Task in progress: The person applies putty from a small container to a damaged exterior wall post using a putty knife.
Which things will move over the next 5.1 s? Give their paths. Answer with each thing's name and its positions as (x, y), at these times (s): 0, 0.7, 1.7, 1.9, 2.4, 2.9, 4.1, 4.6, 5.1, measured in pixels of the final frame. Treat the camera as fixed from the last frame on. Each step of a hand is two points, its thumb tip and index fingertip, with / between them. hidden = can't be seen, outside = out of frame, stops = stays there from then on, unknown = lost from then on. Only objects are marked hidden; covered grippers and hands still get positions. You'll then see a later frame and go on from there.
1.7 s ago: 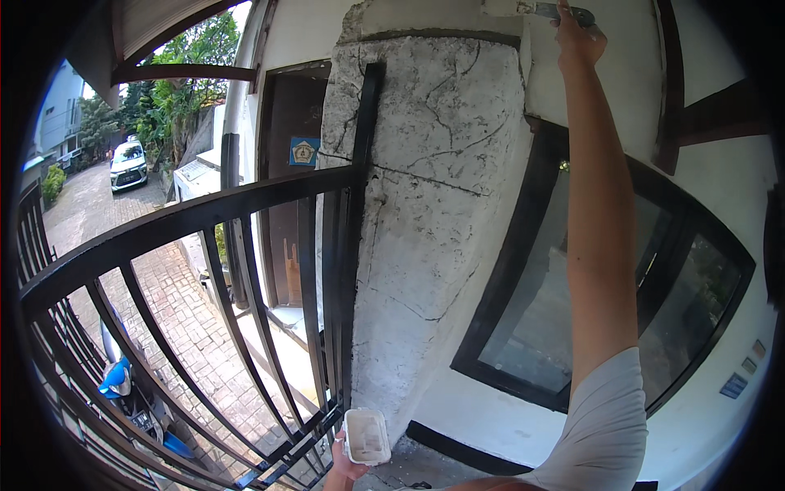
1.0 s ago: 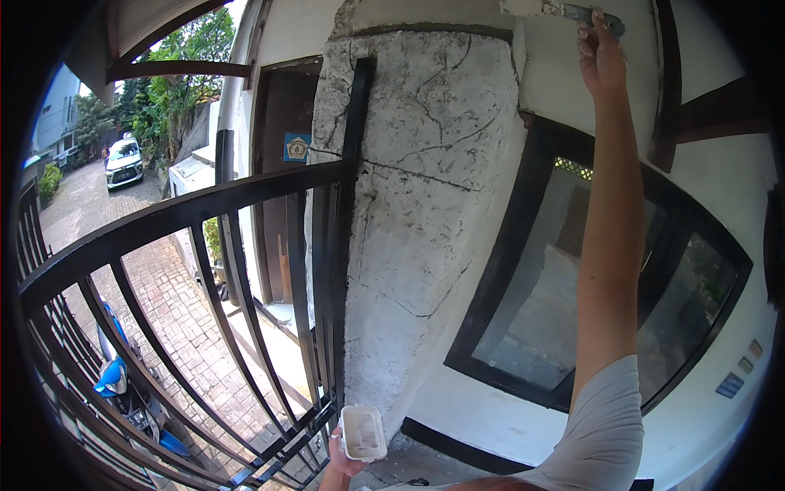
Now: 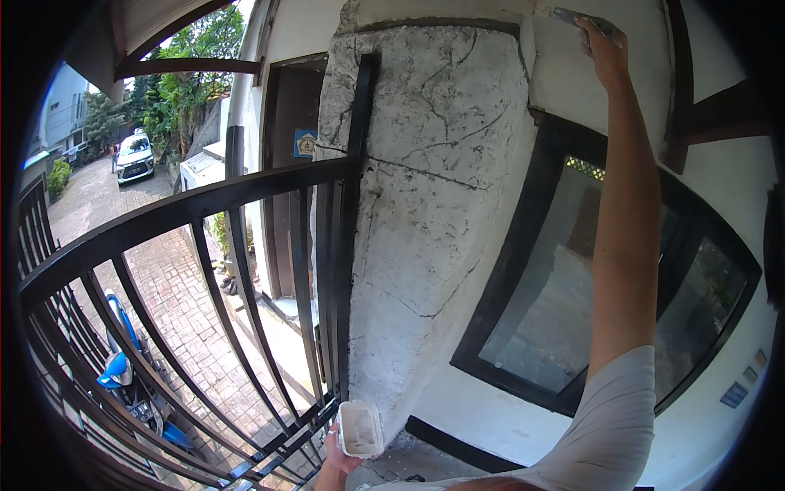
small white plastic putty container: (359, 428) (352, 435) (370, 448) (365, 443) (403, 438) (450, 445) (418, 427) (412, 431) (446, 442)
putty knife with gray handle: (558, 14) (603, 47) (413, 446) (411, 446) (456, 452) (501, 457) (470, 452) (462, 453) (487, 454)
left hand: (337, 421)/(362, 413) (327, 426)/(355, 419) (341, 438)/(377, 431) (339, 433)/(368, 424) (378, 431)/(404, 421) (427, 436)/(450, 430) (395, 416)/(418, 412) (391, 420)/(413, 417) (423, 432)/(443, 427)
right hand: (579, 20)/(582, 24) (626, 64)/(624, 62) (455, 452)/(436, 450) (444, 449)/(430, 445) (476, 454)/(469, 449) (520, 464)/(512, 455) (490, 464)/(485, 454) (482, 461)/(475, 452) (512, 458)/(502, 451)

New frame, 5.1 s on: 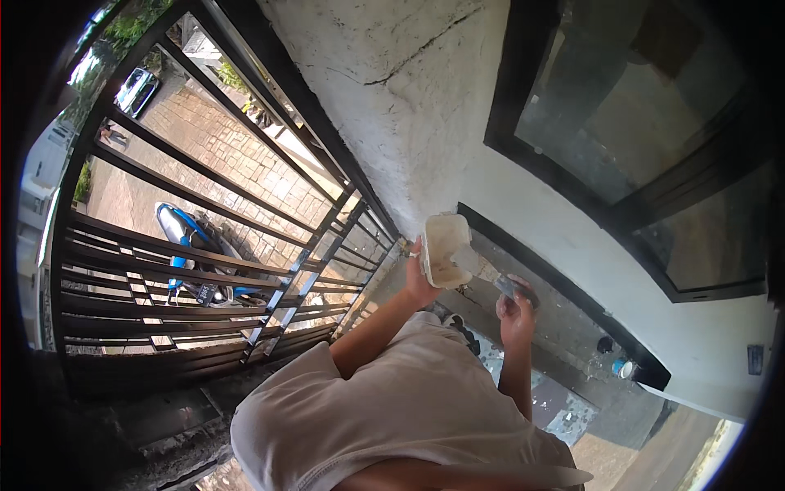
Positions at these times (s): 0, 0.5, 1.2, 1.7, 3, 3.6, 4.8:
small white plastic putty container: (446, 250) (410, 259) (385, 246) (337, 229) (328, 244) (307, 258) (330, 232)
putty knife with gray handle: (492, 276) (464, 264) (424, 252) (370, 242) (368, 264) outside hidden
left hand: (416, 236)/(446, 229) (379, 261)/(405, 242) (356, 247)/(385, 232) (315, 231)/(341, 214) (303, 242)/(329, 225) (284, 268)/(303, 242) (303, 233)/(323, 213)
right hand: (519, 292)/(513, 276) (494, 268)/(483, 255) (451, 251)/(441, 245) (391, 247)/(386, 240) (387, 268)/(382, 258) outside unknown

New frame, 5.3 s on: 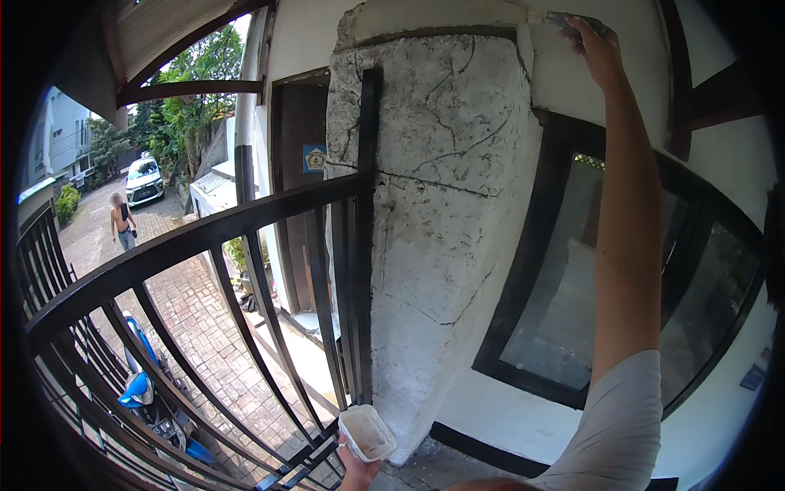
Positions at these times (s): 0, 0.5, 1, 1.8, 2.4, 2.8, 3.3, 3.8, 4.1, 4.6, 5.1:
small white plastic putty container: (367, 433) (375, 428) (387, 392) (403, 420) (423, 427) (420, 426) (421, 429) (406, 424) stops
putty knife with gray handle: (548, 17) (563, 28) (449, 424) (453, 447) (467, 455) (483, 450) (535, 344) (533, 40) (514, 40) (523, 38) (517, 46)
left hand: (341, 429)/(362, 417) (349, 422)/(370, 410) (355, 390)/(384, 376) (375, 412)/(399, 399) (397, 418)/(417, 408) (395, 418)/(416, 406) (393, 421)/(419, 407) (378, 419)/(404, 408) (372, 417)/(397, 405) (377, 415)/(402, 405) (380, 417)/(403, 405)
right hand: (569, 19)/(565, 19) (574, 31)/(567, 33) (461, 443)/(468, 421) (461, 460)/(466, 451) (483, 461)/(480, 457) (500, 457)/(492, 456) (556, 360)/(545, 339) (543, 68)/(538, 33) (544, 76)/(516, 37) (557, 77)/(527, 36) (544, 81)/(517, 45)

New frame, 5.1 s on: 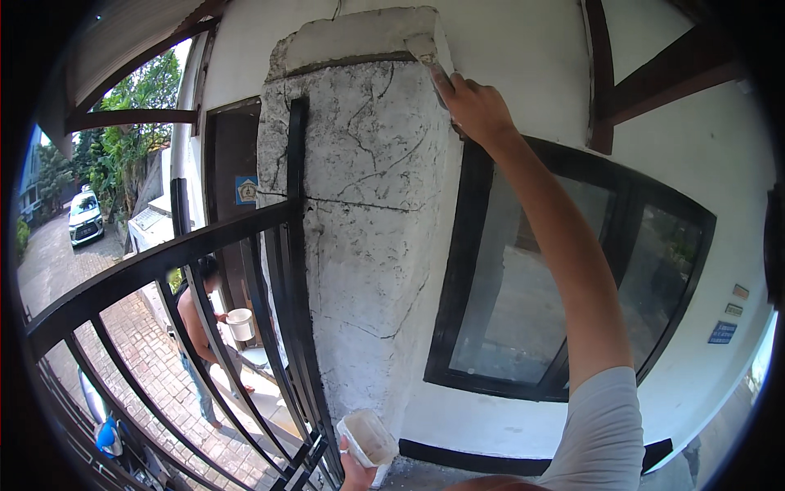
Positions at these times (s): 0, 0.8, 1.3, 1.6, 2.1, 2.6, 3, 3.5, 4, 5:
putty knife with gray handle: (434, 68) (427, 63) (421, 61) (440, 79) (426, 67) (443, 42) (459, 47) (456, 25) (448, 43) (450, 42)
right hand: (459, 98)/(434, 67) (452, 100)/(427, 64) (451, 98)/(425, 60) (463, 118)/(439, 79) (439, 90)/(431, 55) (464, 47)/(458, 51) (478, 46)/(474, 45) (474, 28)/(467, 26) (459, 51)/(458, 52) (463, 42)/(474, 48)

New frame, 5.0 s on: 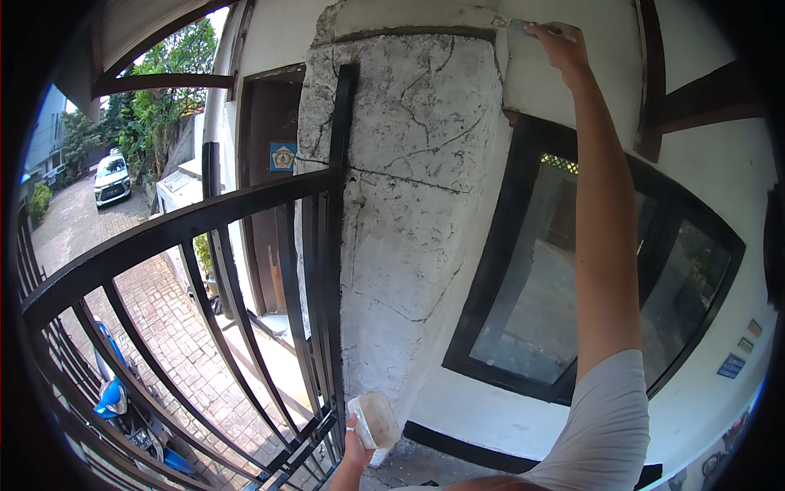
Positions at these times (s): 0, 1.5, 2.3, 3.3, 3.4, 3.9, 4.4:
putty knife with gray handle: (512, 25) (522, 8) (532, 21) (525, 14) (539, 19) (501, 3) (550, 20)
right hand: (525, 26)/(535, 34) (547, 7)/(547, 17) (558, 19)/(556, 26) (544, 7)/(547, 21) (560, 14)/(560, 26) outside/(532, 7) (573, 20)/(573, 27)

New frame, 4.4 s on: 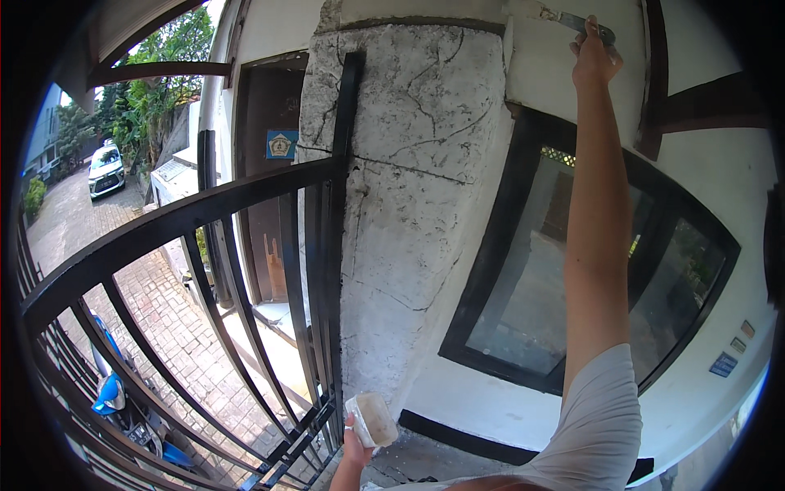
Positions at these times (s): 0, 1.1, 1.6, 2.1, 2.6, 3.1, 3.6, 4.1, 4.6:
putty knife with gray handle: (559, 17) (538, 3) outside (541, 5) (506, 3) (510, 5) (527, 7) (542, 21) (563, 17)
right hand: (582, 19)/(582, 26) (567, 6)/(569, 15) outside/(555, 7) outside/(561, 9) outside/(540, 2) (539, 0)/(541, 8) (552, 3)/(553, 10) (565, 18)/(565, 24) (585, 16)/(583, 23)

